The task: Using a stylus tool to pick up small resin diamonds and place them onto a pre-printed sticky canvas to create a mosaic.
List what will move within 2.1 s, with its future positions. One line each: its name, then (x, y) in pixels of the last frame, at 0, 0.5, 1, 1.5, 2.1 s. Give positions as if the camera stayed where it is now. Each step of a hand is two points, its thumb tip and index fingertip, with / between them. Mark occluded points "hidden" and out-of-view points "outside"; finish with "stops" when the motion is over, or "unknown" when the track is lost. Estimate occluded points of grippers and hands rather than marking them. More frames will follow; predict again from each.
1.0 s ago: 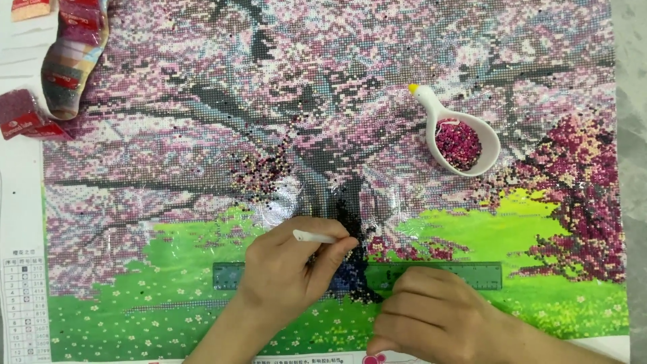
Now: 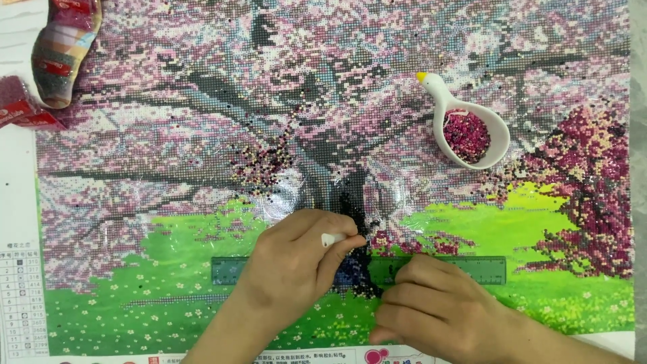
white stylus pen: (337, 240) (298, 229) (295, 227) (296, 217) (260, 226)
left hand: (358, 240)/(353, 233) (341, 235)/(336, 228) (338, 232)/(335, 229) (339, 226)/(339, 222) (312, 237)/(314, 228)
right hand: (362, 335)/(382, 318) (365, 319)/(384, 302) (358, 302)/(382, 290) (358, 306)/(374, 290) (362, 318)/(379, 305)

